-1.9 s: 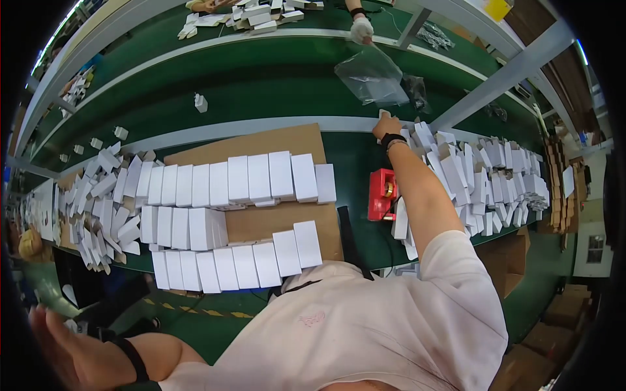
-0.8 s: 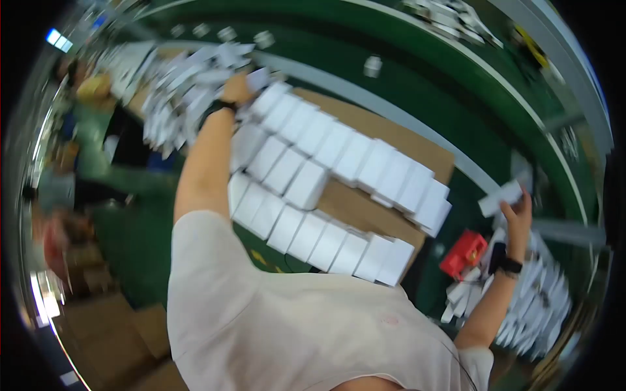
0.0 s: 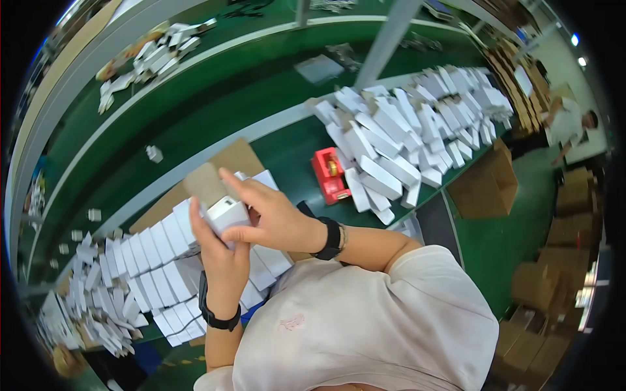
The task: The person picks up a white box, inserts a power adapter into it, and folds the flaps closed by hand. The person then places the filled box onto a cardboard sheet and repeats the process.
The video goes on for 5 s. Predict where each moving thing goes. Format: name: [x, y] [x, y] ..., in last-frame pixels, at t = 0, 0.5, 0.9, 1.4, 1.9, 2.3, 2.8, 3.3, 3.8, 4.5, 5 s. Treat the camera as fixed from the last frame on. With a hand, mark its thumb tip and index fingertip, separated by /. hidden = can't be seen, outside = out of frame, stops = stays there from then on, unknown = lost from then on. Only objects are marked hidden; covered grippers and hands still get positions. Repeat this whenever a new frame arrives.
white cardboard box: [225, 219] [251, 246] [280, 247] [283, 245] [285, 237] [284, 241] [282, 240] [294, 245] [293, 247] [291, 244] [283, 236]
left hand: [244, 228]/[199, 199] [254, 243]/[232, 224] [289, 251]/[250, 229] [297, 250]/[255, 225] [289, 239]/[258, 216] [289, 239]/[262, 218] [294, 241]/[265, 222] [312, 249]/[280, 224] [307, 242]/[281, 224] [305, 249]/[270, 226] [305, 243]/[263, 229]
right hand: [230, 230]/[227, 170] [264, 241]/[251, 227] [291, 224]/[271, 216] [291, 221]/[273, 209] [294, 230]/[279, 218] [296, 234]/[281, 221] [294, 233]/[280, 221] [310, 231]/[294, 215] [305, 236]/[291, 224] [310, 229]/[298, 211] [302, 224]/[309, 222]

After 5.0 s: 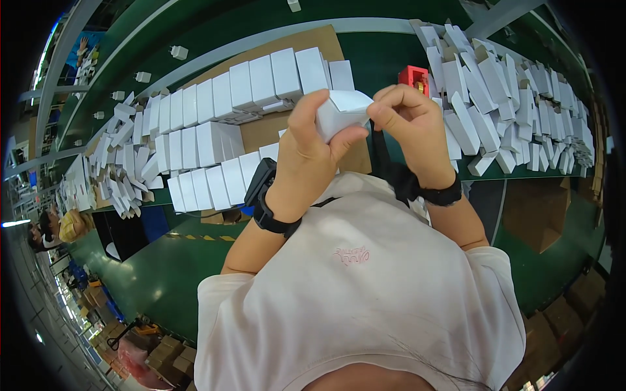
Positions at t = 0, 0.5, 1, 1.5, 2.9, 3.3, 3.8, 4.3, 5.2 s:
white cardboard box: hidden hidden hidden hidden hidden hidden [155, 96] [154, 105] [247, 138]
white power adapter: hidden hidden hidden hidden outside [350, 1] outside outside [262, 42]
left hand: [364, 138]/[324, 97] [362, 135]/[306, 85] [363, 135]/[314, 86] [363, 141]/[335, 103] [201, 168]/[188, 160] [166, 188]/[154, 183] [152, 99]/[147, 100] [158, 115]/[145, 113] [210, 171]/[252, 131]
right hand: [371, 113]/[378, 116] [375, 114]/[373, 93] [375, 116]/[370, 101] [368, 128]/[365, 117] [351, 6]/outside outside outside outside [282, 59]/[296, 3]

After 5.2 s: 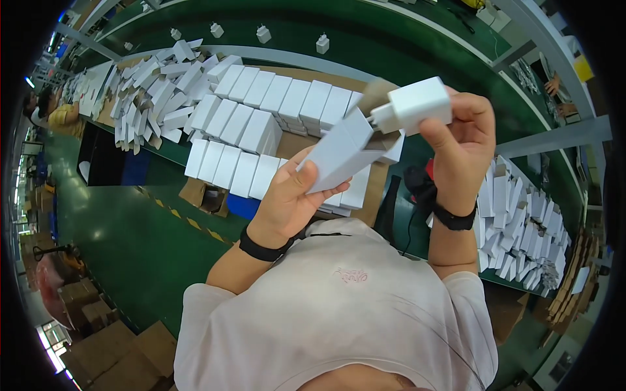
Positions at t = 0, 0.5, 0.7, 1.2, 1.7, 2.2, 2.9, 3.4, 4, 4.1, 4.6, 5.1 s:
white cardboard box: [339, 152] [356, 157] [368, 163] [367, 174] [368, 179] [370, 174] [364, 178] [367, 183] [366, 175] stops
white power adapter: [416, 105] [363, 139] [366, 135] hidden hidden hidden hidden hidden hidden hidden hidden hidden
left hand: [304, 159]/[336, 147] [319, 162]/[348, 151] [347, 173]/[345, 138] [383, 190]/[364, 145] [381, 206]/[356, 148] [381, 198]/[354, 141] [380, 201]/[349, 143] [374, 212]/[357, 150] [374, 200]/[355, 151] [376, 201]/[354, 151] [378, 203]/[353, 146] [380, 202]/[354, 145]
right hand: [424, 126]/[449, 100] [395, 159]/[403, 108] [384, 160]/[399, 109] [387, 172]/[380, 160] [392, 167]/[382, 150] [397, 169]/[383, 152] [381, 189]/[376, 160] [394, 179]/[385, 164] [391, 181]/[392, 169] [391, 184]/[391, 171] [391, 176]/[393, 167] [380, 189]/[380, 166]

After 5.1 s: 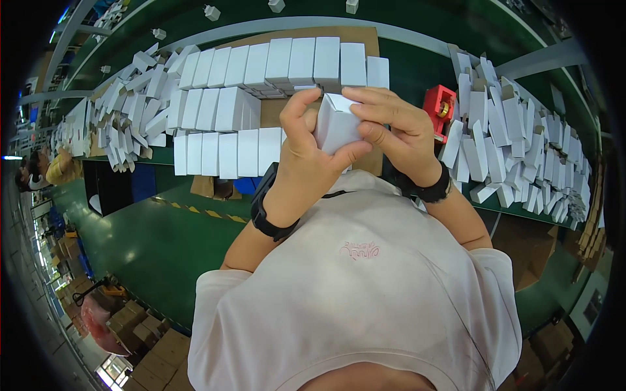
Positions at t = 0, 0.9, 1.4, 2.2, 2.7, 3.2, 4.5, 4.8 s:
white cardboard box: hidden hidden [168, 75] [173, 74] [167, 96] [147, 59] [313, 84] [312, 91]
white power adapter: [352, 5] [352, 5] [383, 11] outside outside outside [304, 61] hidden
left hand: [368, 148]/[314, 90] [140, 120]/[131, 118] [165, 85]/[158, 70] [182, 86]/[179, 86] [173, 84]/[168, 85] [148, 52]/[142, 49] [317, 73]/[283, 49] [314, 87]/[292, 48]
right hand: [361, 133]/[353, 106] [396, 23]/[393, 11] [381, 4]/[387, 5] outside outside outside [320, 109]/[322, 33] [324, 97]/[317, 59]

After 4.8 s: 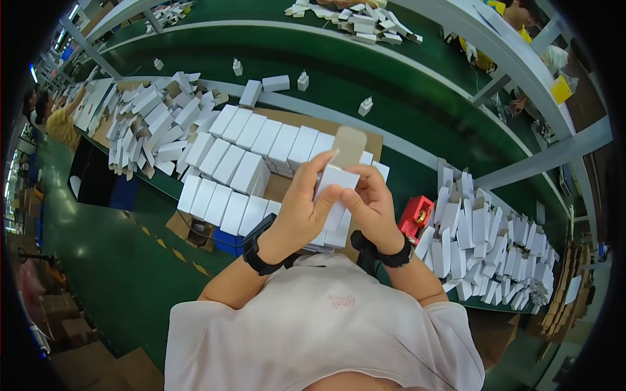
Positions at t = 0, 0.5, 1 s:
left hand: [340, 190]/[331, 153] [337, 193]/[321, 165] [346, 220]/[321, 176]
right hand: [343, 197]/[345, 167] [349, 191]/[352, 167] [360, 193]/[353, 177]

